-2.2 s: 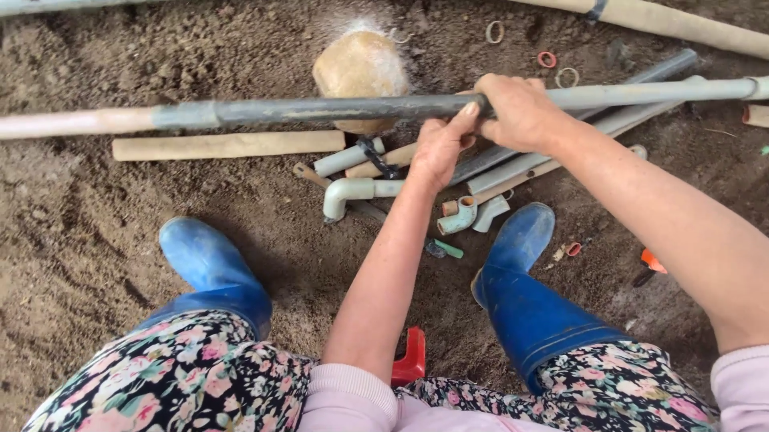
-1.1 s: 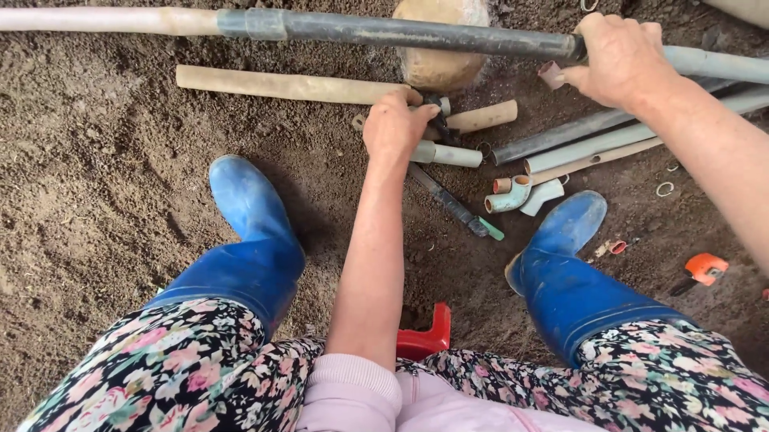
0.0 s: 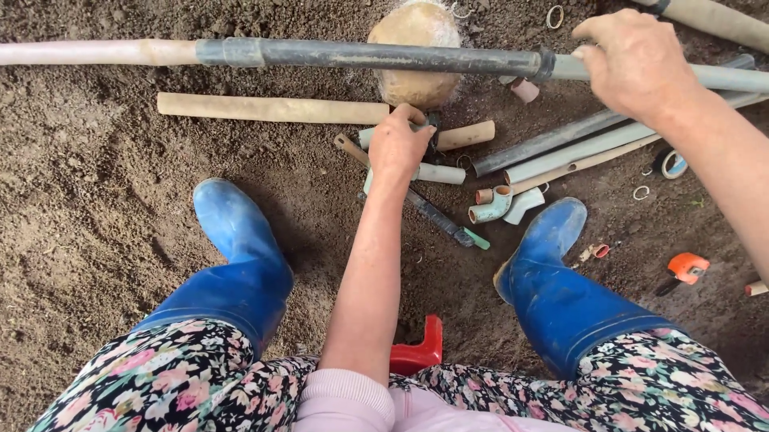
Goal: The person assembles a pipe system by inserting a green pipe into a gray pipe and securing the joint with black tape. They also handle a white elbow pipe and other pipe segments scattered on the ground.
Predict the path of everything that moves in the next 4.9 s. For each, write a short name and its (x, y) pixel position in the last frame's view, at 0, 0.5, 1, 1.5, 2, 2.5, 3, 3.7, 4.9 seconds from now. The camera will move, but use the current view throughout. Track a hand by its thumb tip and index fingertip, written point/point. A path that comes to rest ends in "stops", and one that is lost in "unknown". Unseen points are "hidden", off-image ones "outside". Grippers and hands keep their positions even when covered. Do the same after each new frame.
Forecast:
black tape strip: (431, 134) (433, 135) (434, 135) (435, 136) (457, 132) (486, 127) (497, 108) (508, 96) (519, 111)
dusty scrap of old tape: (546, 64) (547, 63) (549, 64) (540, 136) (552, 137) stops
short gray-blue pipe piece: (379, 137) (375, 136) (375, 136) (417, 125) (380, 132) (390, 134) stops
left hand: (430, 127)/(420, 126) (440, 118)/(431, 127) (452, 110)/(443, 117) (428, 121)/(423, 121) (433, 129)/(435, 129) (485, 111)/(480, 108) (479, 112)/(484, 96) (471, 113)/(470, 106) (475, 131)/(482, 139)
right hand: (578, 47)/(577, 34) (548, 26)/(544, 36) (528, 32)/(531, 60) (527, 119)/(526, 127) (516, 125)/(511, 119) (508, 126)/(488, 96) (526, 88)/(519, 85) (552, 88)/(540, 67) (562, 68)/(562, 68)

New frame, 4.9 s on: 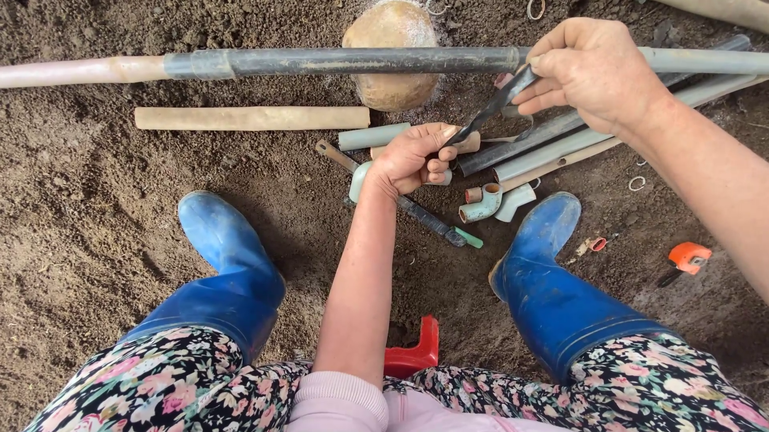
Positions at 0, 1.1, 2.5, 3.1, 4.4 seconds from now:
black tape strip: (490, 108) (499, 105) (547, 62) (514, 98) (532, 68)
left hand: (453, 131)/(461, 138) (490, 115)/(487, 119) (465, 132)/(453, 126) (509, 111)/(508, 108) (536, 70)/(538, 62)
right hand: (530, 64)/(530, 64) (505, 89)/(498, 91) (563, 59)/(562, 38) (525, 92)/(524, 72) (542, 88)/(529, 59)

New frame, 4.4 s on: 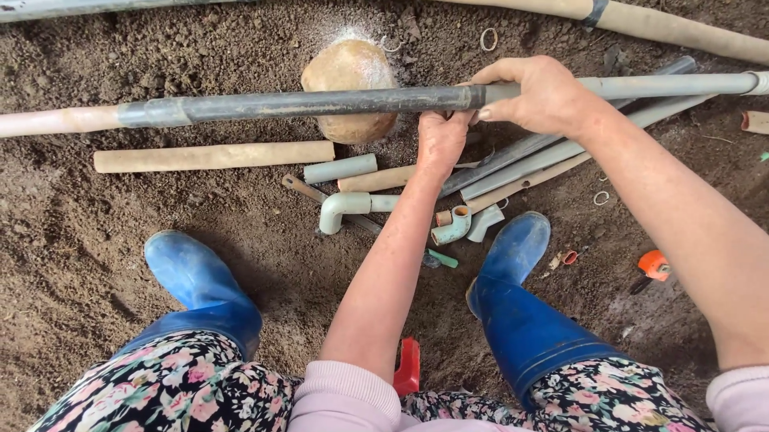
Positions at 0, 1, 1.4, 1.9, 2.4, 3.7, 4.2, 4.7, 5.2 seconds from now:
long joined gray, green and white pipe: (402, 100) (404, 98) (401, 99) (395, 106) (404, 130) (404, 115) (401, 89) (388, 83) (388, 83)
black tape strip: (473, 98) (490, 94) (496, 92) (468, 98) (468, 123) (476, 113) (474, 87) (460, 82) (460, 83)
left hand: (478, 100)/(479, 94) (477, 85)/(483, 99) (487, 98)/(484, 121) (452, 114)/(449, 101) (456, 121)/(444, 86) (458, 116)/(459, 116) (458, 103)/(462, 115) (455, 97)/(458, 103) (447, 71)/(444, 100)
right hand: (481, 112)/(469, 91) (483, 108)/(471, 91) (478, 98)/(476, 101) (469, 89)/(468, 101) (468, 111)/(472, 124) (484, 127)/(464, 110) (474, 108)/(466, 90) (472, 96)/(455, 78) (471, 92)/(455, 73)

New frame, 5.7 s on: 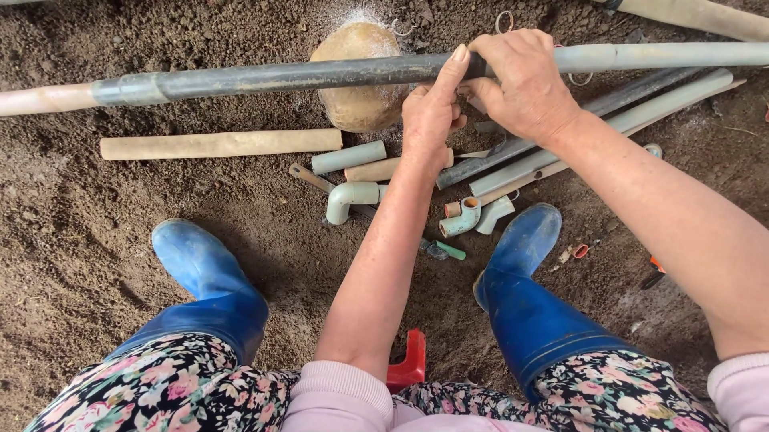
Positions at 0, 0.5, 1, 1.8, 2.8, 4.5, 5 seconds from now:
left hand: (463, 54)/(449, 84) (465, 54)/(456, 80) (462, 63)/(454, 88) (463, 66)/(456, 86) (448, 70)/(465, 87) (407, 195)/(401, 185) (402, 189)/(395, 187)
right hand: (475, 81)/(473, 55) (474, 73)/(473, 60) (473, 82)/(471, 65) (465, 86)/(468, 77) (469, 101)/(469, 40) unknown

